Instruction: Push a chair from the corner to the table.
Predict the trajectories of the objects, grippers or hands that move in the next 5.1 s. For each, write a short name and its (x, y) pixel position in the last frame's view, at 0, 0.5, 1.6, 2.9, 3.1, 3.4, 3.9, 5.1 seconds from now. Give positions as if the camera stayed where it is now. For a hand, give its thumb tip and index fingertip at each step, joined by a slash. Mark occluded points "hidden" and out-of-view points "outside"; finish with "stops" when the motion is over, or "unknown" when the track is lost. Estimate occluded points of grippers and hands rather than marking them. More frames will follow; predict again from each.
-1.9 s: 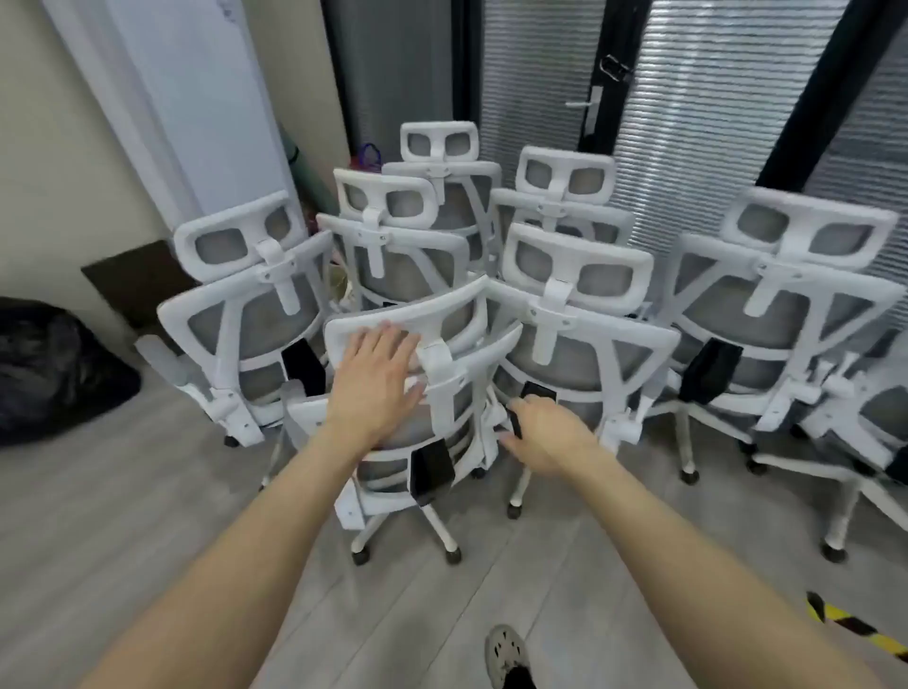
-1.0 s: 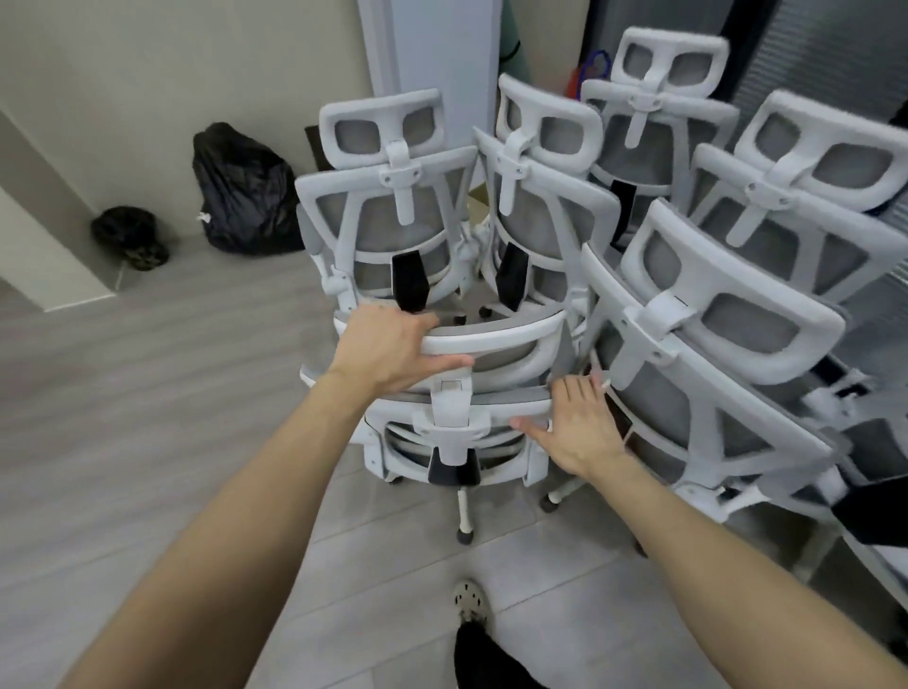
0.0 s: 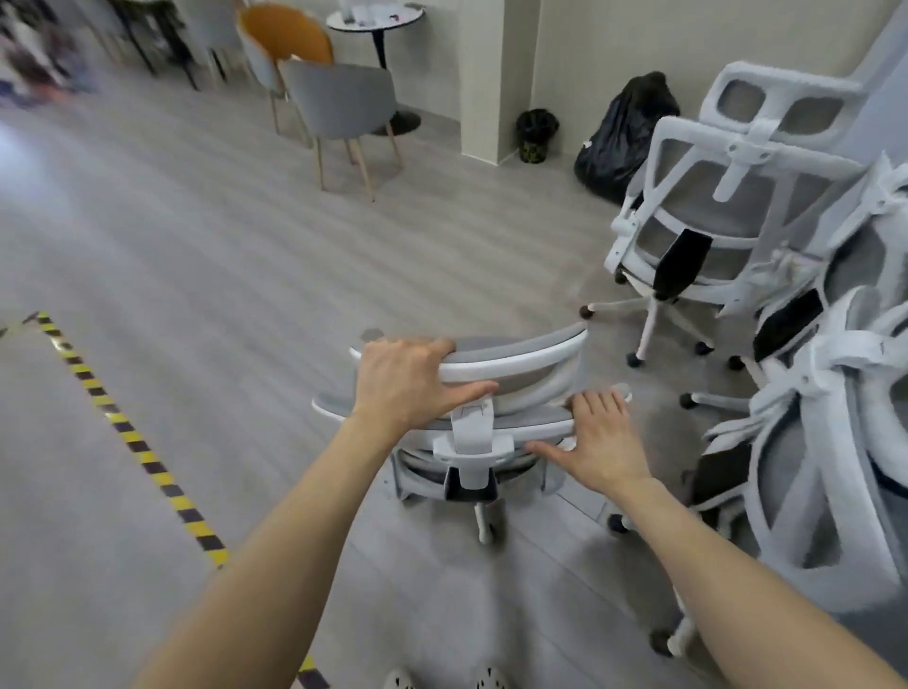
white office chair with grey mesh: (471, 423) (363, 688) outside hidden hidden hidden outside outside
left hand: (496, 382)/(437, 366) (386, 598)/(312, 571) outside unknown
right hand: (528, 443)/(574, 417) (463, 603)/(514, 551) outside outside outside outside outside outside

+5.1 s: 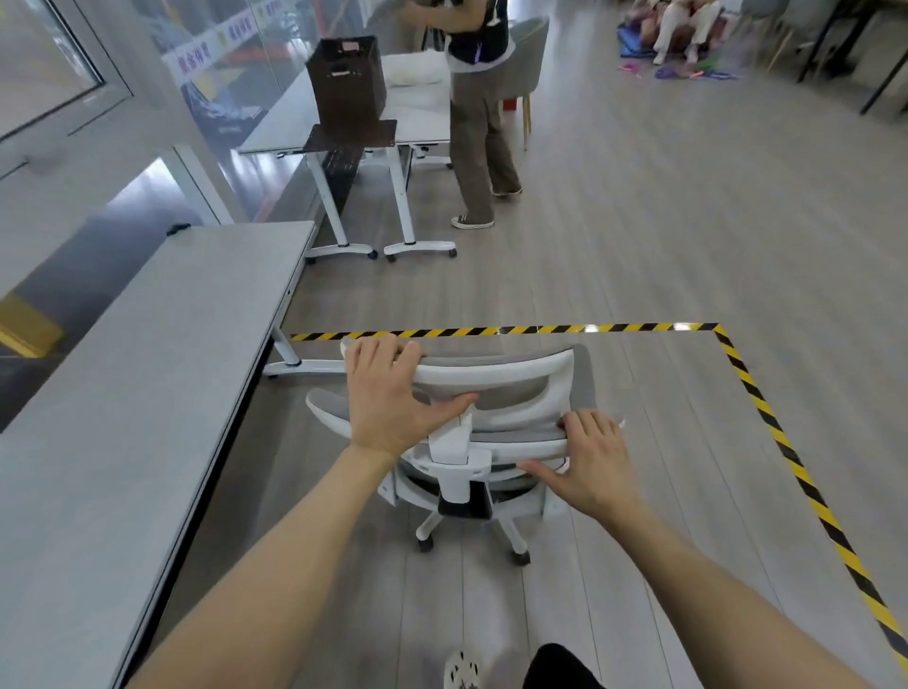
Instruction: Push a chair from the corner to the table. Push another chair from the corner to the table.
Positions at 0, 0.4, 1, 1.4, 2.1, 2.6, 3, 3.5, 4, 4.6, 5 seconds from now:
white office chair with grey mesh: (465, 438) (454, 396) (459, 364) (462, 354) (484, 384) stops
left hand: (471, 386)/(415, 368) (453, 311)/(405, 296) (463, 262)/(420, 252) (452, 273)/(436, 241) outside unknown
right hand: (521, 460)/(562, 435) (497, 382)/(536, 368) (501, 328)/(534, 316) (526, 327)/(545, 308) outside unknown

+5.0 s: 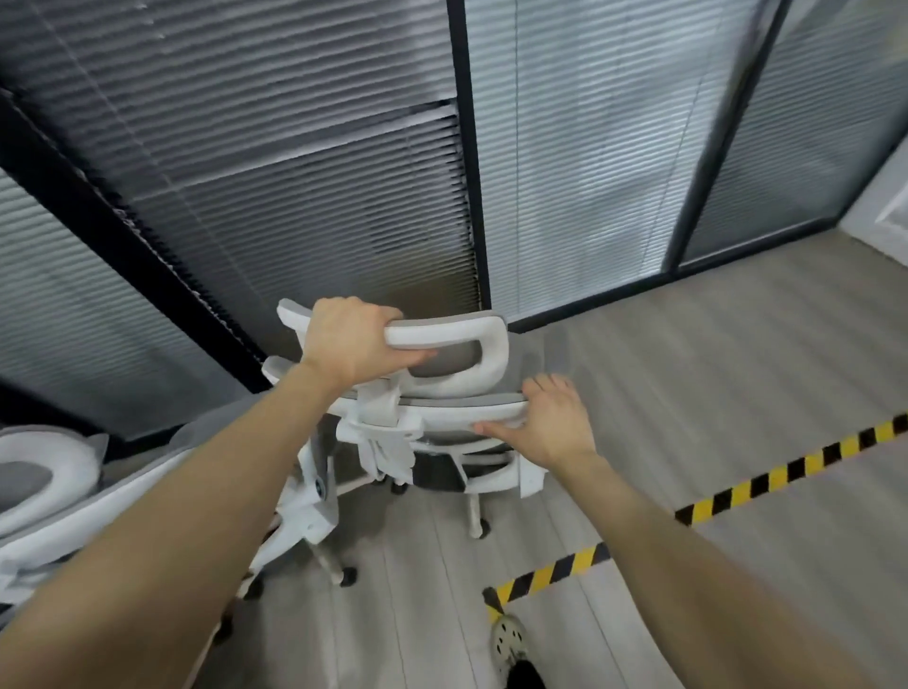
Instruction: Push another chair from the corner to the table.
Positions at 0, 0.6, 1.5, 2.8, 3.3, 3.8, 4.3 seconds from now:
white office chair with grey mesh: (426, 412) (512, 392) (627, 330) (846, 261) outside outside outside
left hand: (434, 346)/(394, 340) (515, 320)/(472, 292) (663, 234)/(626, 201) outside outside outside outside
right hand: (476, 426)/(523, 405) (514, 404)/(573, 419) (627, 322)/(669, 359) (824, 238)/(840, 277) outside outside outside

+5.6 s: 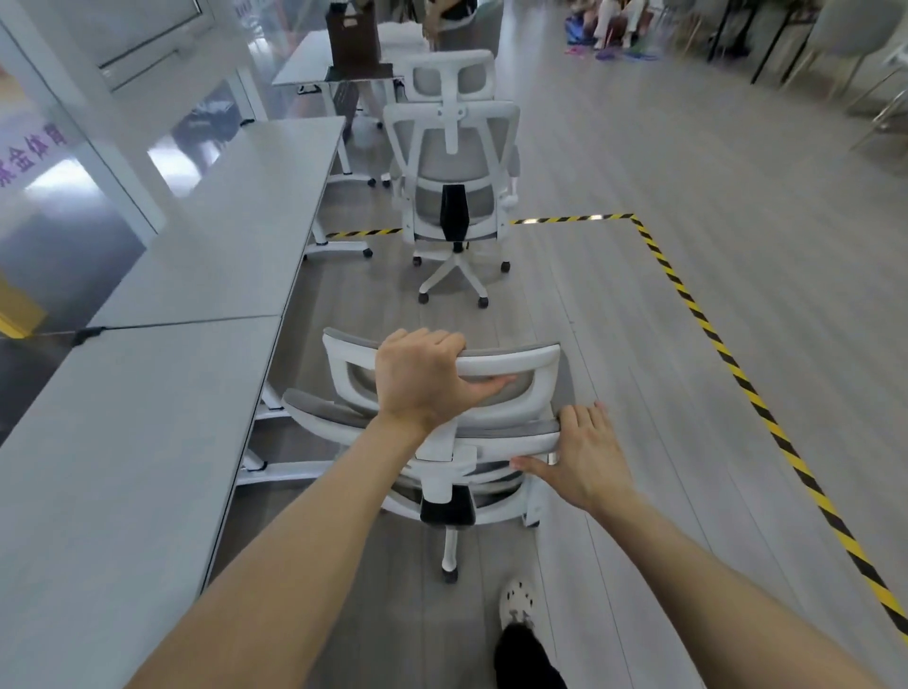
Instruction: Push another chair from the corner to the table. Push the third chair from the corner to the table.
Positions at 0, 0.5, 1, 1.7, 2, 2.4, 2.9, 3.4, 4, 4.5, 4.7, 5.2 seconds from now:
white office chair with grey mesh: (447, 440) (442, 313) (441, 256) (443, 236) (433, 223) (522, 273) stops
left hand: (511, 365)/(445, 372) (482, 215)/(440, 221) (475, 159)/(440, 168) (477, 137)/(445, 146) (528, 160)/(516, 148) (788, 323)/(789, 313) outside outside unknown
right hand: (514, 459)/(560, 426) (489, 298)/(525, 286) (477, 230)/(512, 228) (489, 215)/(509, 202) (561, 220)/(580, 205) (885, 419)/outside outside unknown

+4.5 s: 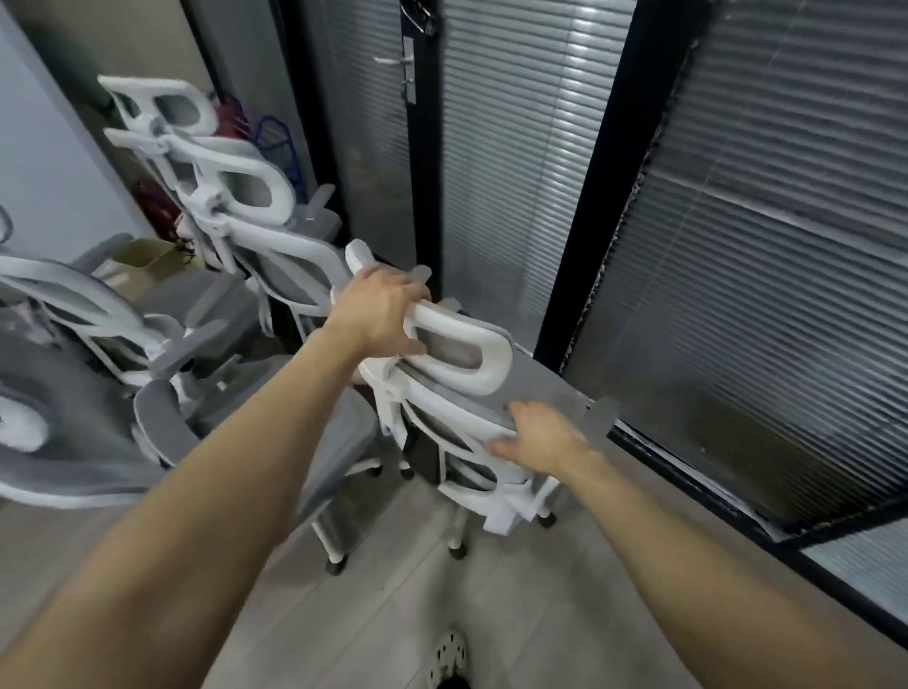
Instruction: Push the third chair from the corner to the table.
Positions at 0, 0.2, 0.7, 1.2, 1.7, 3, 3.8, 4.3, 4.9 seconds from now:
white office chair with grey mesh: (451, 405) (449, 401) (472, 426) (537, 508) outside outside hidden hidden hidden
left hand: (423, 352)/(420, 307) (442, 330)/(430, 324) (487, 354)/(477, 355) (642, 495)/(566, 491) outside unknown
right hand: (484, 446)/(510, 424) (487, 445)/(500, 429) (555, 459)/(565, 456) (659, 556)/(664, 536) outside outside unknown

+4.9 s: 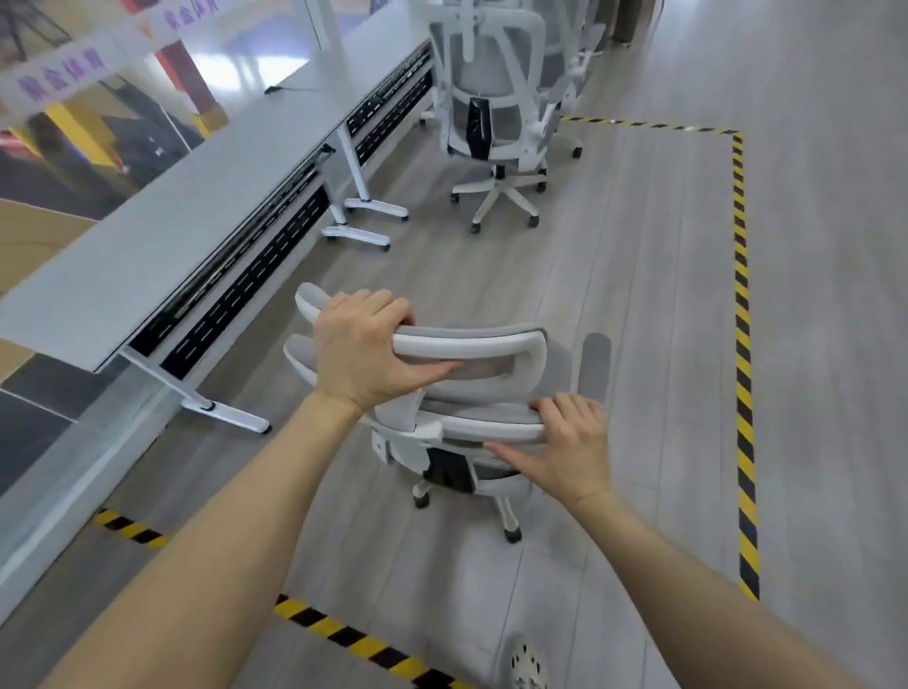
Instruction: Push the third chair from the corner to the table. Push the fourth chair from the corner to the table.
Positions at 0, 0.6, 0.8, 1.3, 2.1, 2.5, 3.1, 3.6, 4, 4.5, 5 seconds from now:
white office chair with grey mesh: (454, 412) (395, 235) (393, 197) (399, 133) (379, 99) (381, 104) (494, 111) hidden hidden hidden hidden
left hand: (458, 348)/(399, 336) (418, 182)/(380, 182) (416, 151)/(379, 152) (412, 96)/(380, 97) (399, 66)/(376, 69) (413, 71)/(404, 69) (622, 203)/(635, 198) outside outside outside unknown
right hand: (494, 435)/(541, 419) (447, 274)/(486, 265) (440, 235)/(476, 232) (434, 172)/(467, 171) (415, 132)/(444, 131) (428, 137)/(448, 130) (660, 261)/(685, 273) outside outside unknown

